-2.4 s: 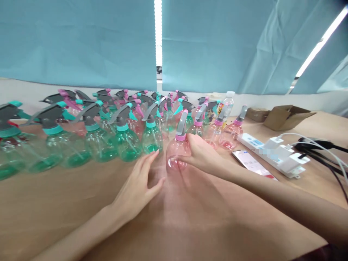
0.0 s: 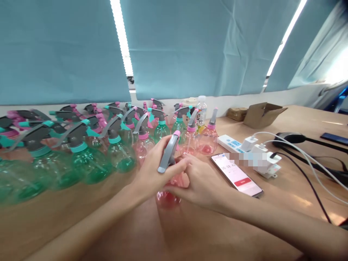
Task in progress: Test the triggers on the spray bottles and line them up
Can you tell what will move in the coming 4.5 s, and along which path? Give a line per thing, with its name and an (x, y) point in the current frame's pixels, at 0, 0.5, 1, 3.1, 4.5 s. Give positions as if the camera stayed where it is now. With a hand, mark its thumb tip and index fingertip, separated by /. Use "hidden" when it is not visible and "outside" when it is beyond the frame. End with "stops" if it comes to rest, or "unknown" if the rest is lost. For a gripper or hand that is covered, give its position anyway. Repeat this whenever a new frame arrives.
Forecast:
pink spray bottle with grey head: (170, 176) (146, 186) hidden (139, 177) (136, 178)
left hand: (186, 159)/(181, 141) (156, 165)/(161, 156) unknown
right hand: (164, 184)/(169, 170) (174, 175)/(168, 167) (175, 192)/(173, 171) stops

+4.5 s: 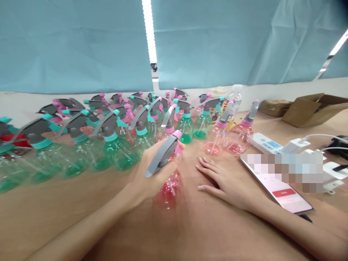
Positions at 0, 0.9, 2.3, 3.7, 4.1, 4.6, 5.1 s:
left hand: (172, 161)/(175, 159) (177, 156)/(174, 161) (173, 161)/(174, 163) (179, 156)/(178, 153) (178, 155)/(176, 154) (178, 156)/(175, 155) (173, 162)/(169, 164)

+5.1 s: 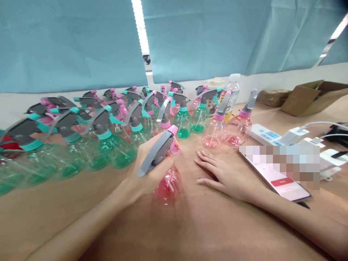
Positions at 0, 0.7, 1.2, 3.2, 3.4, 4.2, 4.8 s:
pink spray bottle with grey head: (165, 169) hidden hidden hidden (175, 169) (245, 158) (241, 156)
right hand: (199, 183)/(196, 160) (199, 183)/(195, 160) (200, 183)/(196, 160) (200, 184)/(194, 160) (200, 184)/(194, 160) (215, 186)/(217, 151) (217, 179)/(212, 149)

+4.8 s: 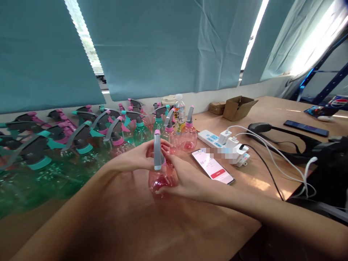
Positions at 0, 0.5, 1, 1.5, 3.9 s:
pink spray bottle with grey head: (161, 168) (157, 166) (148, 152) (147, 148) (145, 139)
pink spray bottle with grey head: (170, 133) (170, 133) (170, 133) (170, 133) (163, 174)
left hand: (166, 170)/(170, 150) (158, 165)/(167, 140) (134, 187)/(140, 168) (134, 208)/(141, 196) (175, 164)/(169, 144)
right hand: (161, 189)/(156, 163) (158, 190)/(156, 166) (147, 166)/(154, 152) (148, 157)/(152, 139) (158, 189)/(157, 170)

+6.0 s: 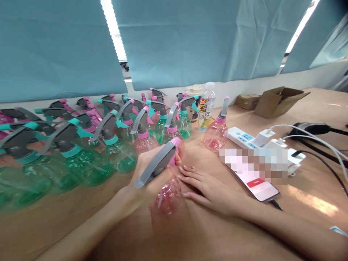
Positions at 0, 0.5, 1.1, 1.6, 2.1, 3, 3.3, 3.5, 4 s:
left hand: (172, 168)/(170, 171) (171, 165)/(178, 157) (173, 164)/(180, 152) (172, 164)/(178, 160) (173, 163)/(180, 156) (172, 164)/(179, 159) (169, 168)/(172, 168) stops

